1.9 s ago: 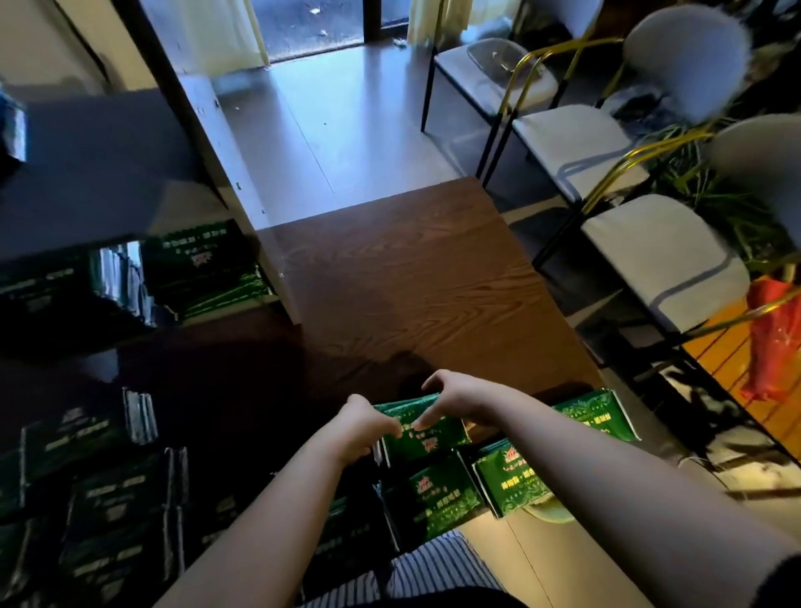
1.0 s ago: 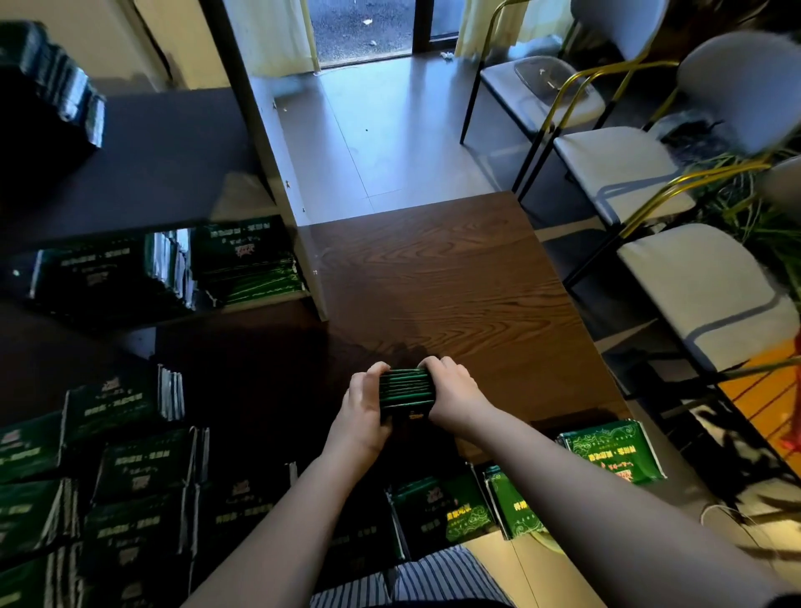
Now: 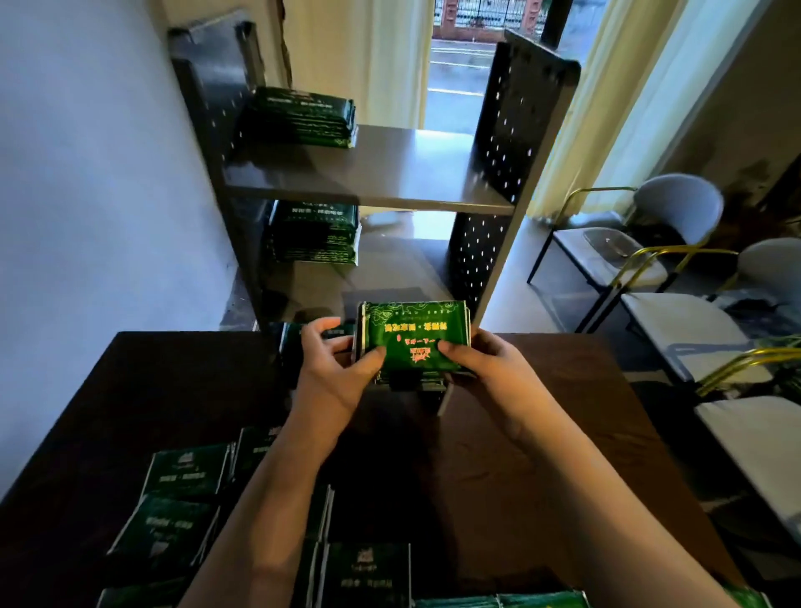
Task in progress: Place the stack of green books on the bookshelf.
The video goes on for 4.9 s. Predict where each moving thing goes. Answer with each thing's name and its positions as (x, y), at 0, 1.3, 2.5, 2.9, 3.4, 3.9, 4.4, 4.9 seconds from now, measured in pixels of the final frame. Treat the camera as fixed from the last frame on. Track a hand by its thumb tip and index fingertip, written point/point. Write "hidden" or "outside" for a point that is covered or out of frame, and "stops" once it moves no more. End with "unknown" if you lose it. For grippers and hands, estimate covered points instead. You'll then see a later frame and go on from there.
stack of green packets: (413, 338) (418, 268) (420, 243) stops
stack of green packets: (748, 599) (748, 599) (748, 599) (748, 599) (748, 599) outside (748, 600) (754, 582)
left hand: (377, 353)/(342, 321) (388, 257)/(373, 264) (403, 285)/(400, 279) (491, 410)/(498, 399) (653, 564)/(633, 529) outside/(677, 573) outside/(683, 567) outside/(694, 555)
right hand: (441, 350)/(442, 335) (413, 303)/(432, 282) (418, 301)/(420, 292) (503, 404)/(498, 399) (714, 557)/(719, 538) outside/(747, 604) outside/(741, 588) outside/(748, 561)

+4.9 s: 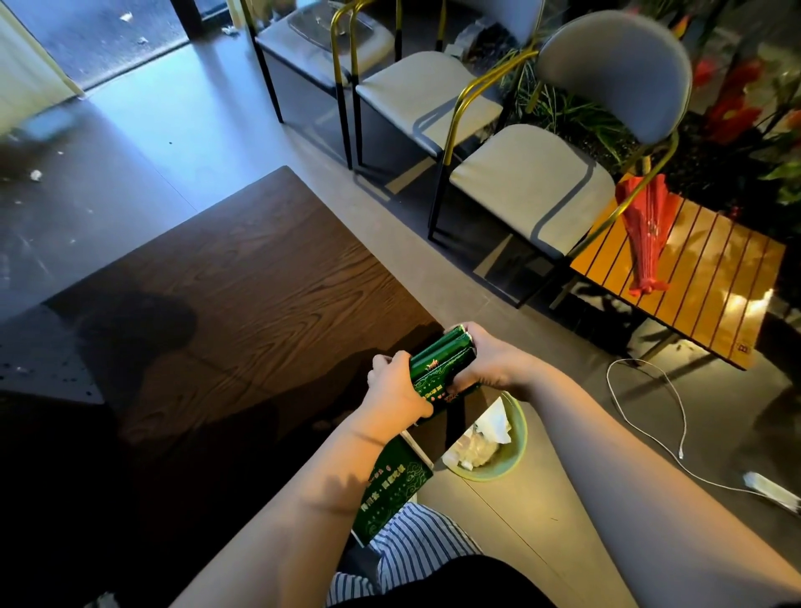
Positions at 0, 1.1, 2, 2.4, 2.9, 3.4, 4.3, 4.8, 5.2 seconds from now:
stack of green packets: (442, 364) (411, 370) (205, 377) outside outside outside outside stops
left hand: (430, 407)/(412, 360) (385, 398)/(382, 346) (191, 422)/(123, 353) outside outside outside unknown
right hand: (457, 394)/(447, 338) (419, 388)/(419, 349) (266, 397)/(251, 336) outside outside outside outside outside outside

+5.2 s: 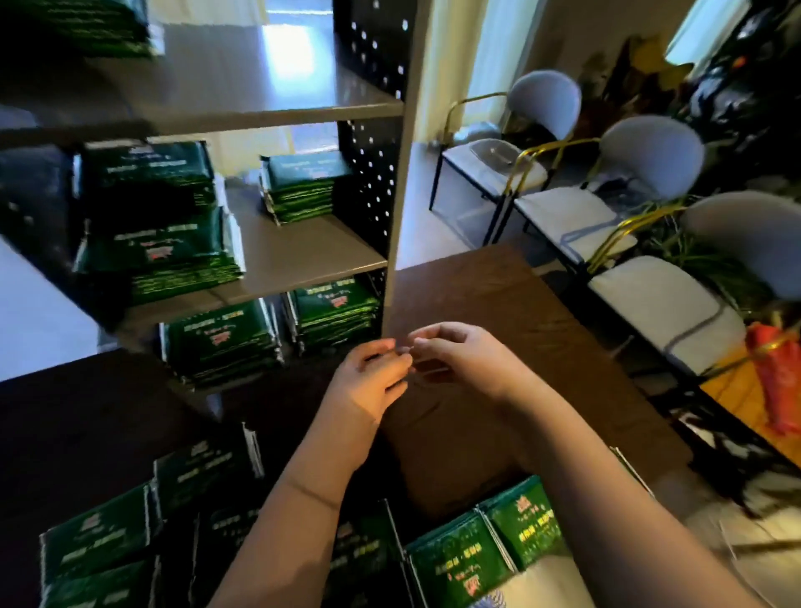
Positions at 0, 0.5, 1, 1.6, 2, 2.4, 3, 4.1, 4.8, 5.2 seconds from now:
stack of green packets: (622, 469) (622, 469) (611, 488) (620, 436) (593, 434) (584, 421) (446, 339) (296, 181) (306, 161) (314, 165)
left hand: (406, 361)/(399, 344) (567, 466)/(545, 432) (588, 502)/(567, 457) (590, 470)/(589, 423) (552, 446)/(563, 412) (538, 433)/(552, 392) (407, 367)/(389, 315) (253, 186)/(229, 149) (273, 145)/(253, 153) (289, 152)/(265, 163)
right hand: (419, 344)/(412, 343) (581, 437)/(591, 420) (605, 485)/(610, 454) (615, 458)/(613, 423) (593, 465)/(588, 427) (587, 442)/(588, 427) (474, 368)/(466, 325) (336, 190)/(323, 199) (321, 150)/(324, 137) (327, 173)/(326, 163)

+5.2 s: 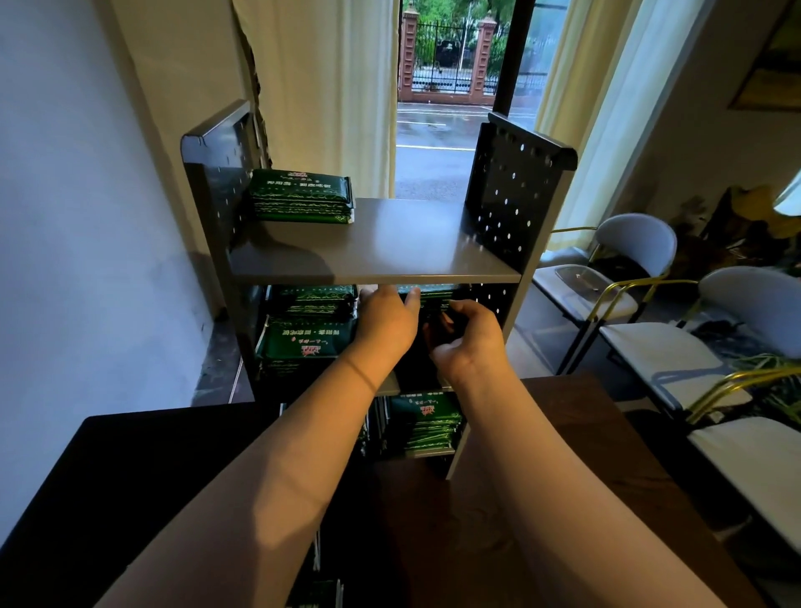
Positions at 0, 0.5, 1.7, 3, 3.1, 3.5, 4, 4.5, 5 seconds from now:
stack of green packets: hidden hidden outside outside (567, 603) (484, 491) (432, 411) (434, 370) (430, 355)
left hand: (414, 286)/(392, 288) (411, 301)/(394, 289) outside outside/(551, 571) outside/(538, 551) (463, 517)/(433, 457) (398, 419)/(363, 400) (387, 396)/(378, 387) (390, 391)/(382, 379)
right hand: (441, 306)/(442, 298) (443, 328)/(444, 326) outside outside outside/(582, 596) (525, 536)/(519, 491) (471, 434)/(464, 428) (465, 388)/(470, 392) (468, 397)/(482, 395)

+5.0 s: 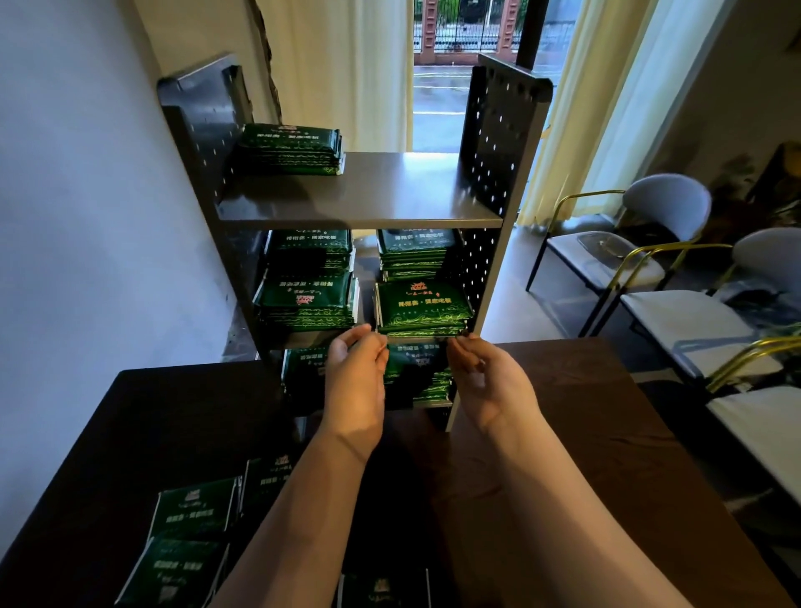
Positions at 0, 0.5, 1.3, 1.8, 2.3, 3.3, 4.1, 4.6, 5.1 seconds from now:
stack of green packets: outside outside outside (525, 596) (513, 568) (418, 429) (340, 298) (313, 278) (307, 282)
left hand: (379, 338)/(372, 328) (435, 386)/(423, 378) outside/(500, 604) outside/(524, 550) (479, 583)/(496, 527) (387, 456)/(373, 400) (287, 325)/(287, 309) (303, 312)/(303, 298) (301, 328)/(306, 322)
right hand: (456, 345)/(467, 343) (468, 404)/(469, 392) outside outside/(533, 578) (517, 601)/(519, 550) (451, 462)/(450, 414) (355, 315)/(368, 311) (331, 277)/(346, 287) (358, 297)/(358, 297)

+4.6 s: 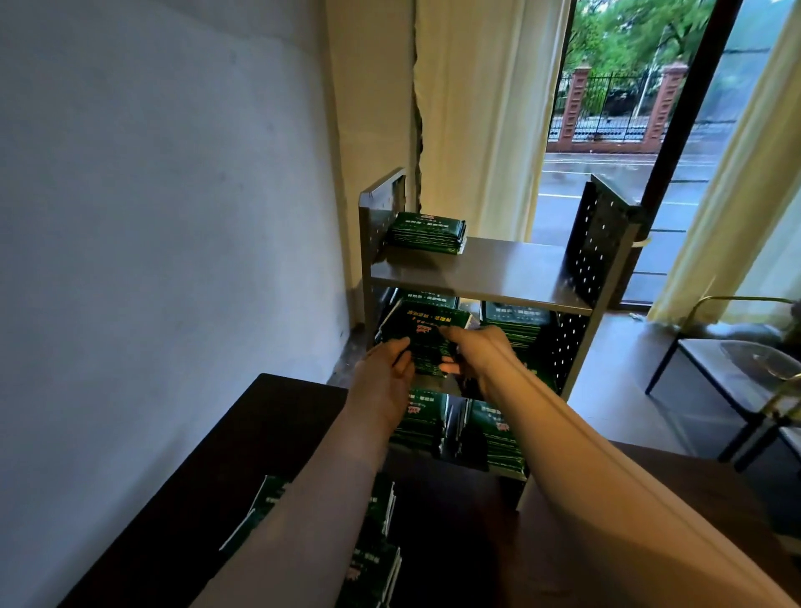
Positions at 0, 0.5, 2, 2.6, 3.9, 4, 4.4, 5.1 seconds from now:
stack of green packets: hidden hidden outside (471, 606) (512, 405) (516, 394) (527, 370) (525, 359)
left hand: (410, 353)/(413, 342) (406, 365)/(411, 362) outside outside/(444, 557) (481, 418)/(456, 408) (481, 396)/(458, 385) (493, 362)/(471, 364) (487, 365)/(466, 360)
right hand: (437, 331)/(447, 341) (455, 351)/(455, 351) outside outside/(475, 586) (543, 435)/(542, 428) (549, 426)/(549, 428) (553, 404)/(554, 400) (555, 404)/(567, 391)

